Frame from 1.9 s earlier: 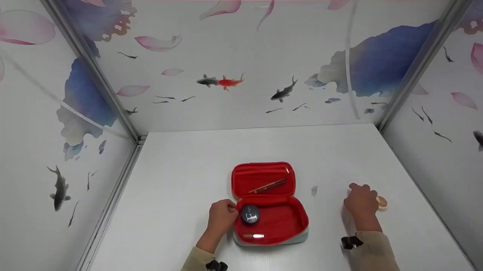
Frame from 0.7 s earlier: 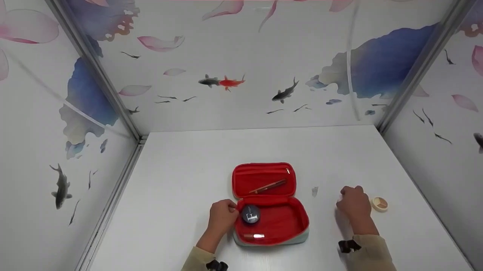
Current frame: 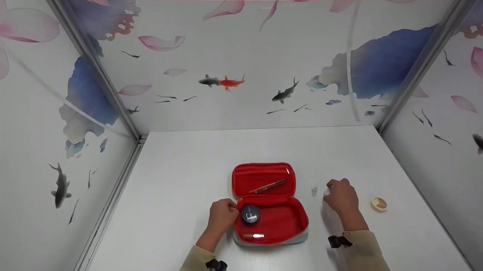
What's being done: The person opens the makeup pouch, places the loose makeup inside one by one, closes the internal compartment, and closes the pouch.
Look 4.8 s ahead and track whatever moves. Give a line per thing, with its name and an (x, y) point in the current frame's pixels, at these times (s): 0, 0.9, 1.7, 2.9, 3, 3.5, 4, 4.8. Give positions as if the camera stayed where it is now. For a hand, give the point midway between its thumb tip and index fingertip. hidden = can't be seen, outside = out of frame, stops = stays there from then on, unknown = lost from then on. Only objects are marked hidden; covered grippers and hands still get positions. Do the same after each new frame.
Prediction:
small white round jar: (327, 193) (296, 192) (276, 199) (267, 210) (266, 211) (264, 213) (263, 213) (268, 212)
right hand: (330, 192) (297, 191) (275, 200) (266, 209) (266, 210) (265, 211) (265, 211) (305, 190)

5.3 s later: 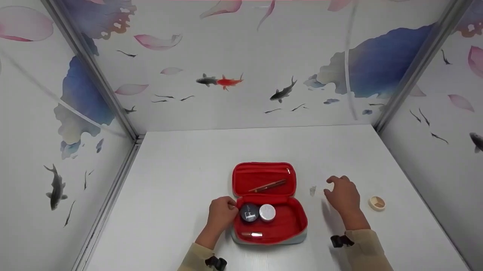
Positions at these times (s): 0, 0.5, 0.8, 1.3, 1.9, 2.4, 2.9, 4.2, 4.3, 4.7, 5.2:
round beige concealer pot: (377, 203) (377, 203) hidden hidden hidden hidden hidden (296, 201) (293, 201) (282, 206) (279, 210)
right hand: (329, 187) (349, 186) (359, 188) (364, 193) (367, 198) (355, 200) (339, 196) (296, 201) (293, 201) (282, 206) (280, 209)

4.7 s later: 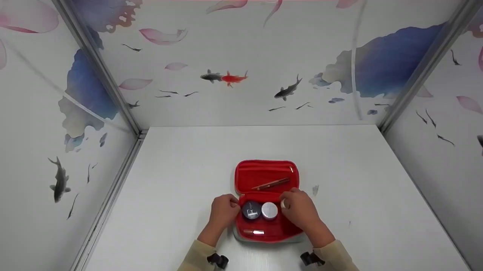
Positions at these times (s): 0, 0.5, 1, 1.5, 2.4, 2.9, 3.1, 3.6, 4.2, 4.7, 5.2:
round beige concealer pot: (285, 204) (281, 209) (281, 209) (284, 210) (286, 215) stops
left hand: (242, 204) (242, 204) (242, 204) (242, 202) (240, 180) (243, 177) (246, 177) (288, 187) (303, 179) stops
right hand: (284, 204) (282, 207) (282, 209) (284, 205) (300, 170) (304, 167) (305, 168) (306, 171) (305, 173) stops

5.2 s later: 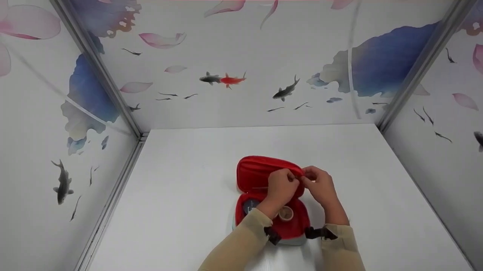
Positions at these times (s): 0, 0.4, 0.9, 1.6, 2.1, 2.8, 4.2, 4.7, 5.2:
left hand: (299, 180) (301, 179) (298, 180) (293, 179) (288, 180) (277, 180) (263, 178) (253, 176) (248, 175)

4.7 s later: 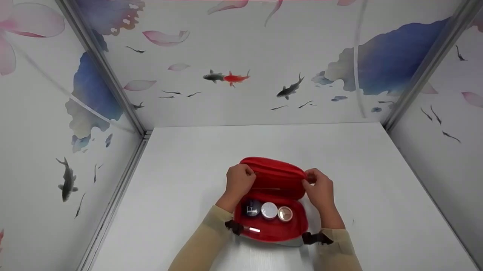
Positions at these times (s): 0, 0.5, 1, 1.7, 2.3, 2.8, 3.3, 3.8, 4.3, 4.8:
light blue makeup pouch with red lining: (271, 202) (271, 202) (271, 203) (271, 202) (277, 192) (278, 198) stops
left hand: (257, 175) (251, 174) (248, 172) (244, 169) (245, 163) (247, 185) (252, 194) (280, 181) (279, 188) (280, 182)
right hand: (307, 177) (307, 178) (307, 178) (309, 177) (312, 169) (314, 188) (316, 204) (315, 207) (316, 207) (314, 183)

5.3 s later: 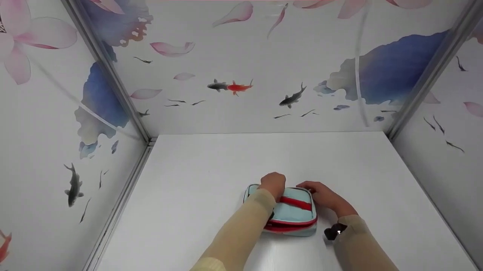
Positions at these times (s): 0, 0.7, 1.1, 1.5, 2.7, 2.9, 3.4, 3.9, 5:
right hand: (306, 192) (312, 191) (316, 193) (318, 196) (323, 205) (323, 208) (323, 213) stops

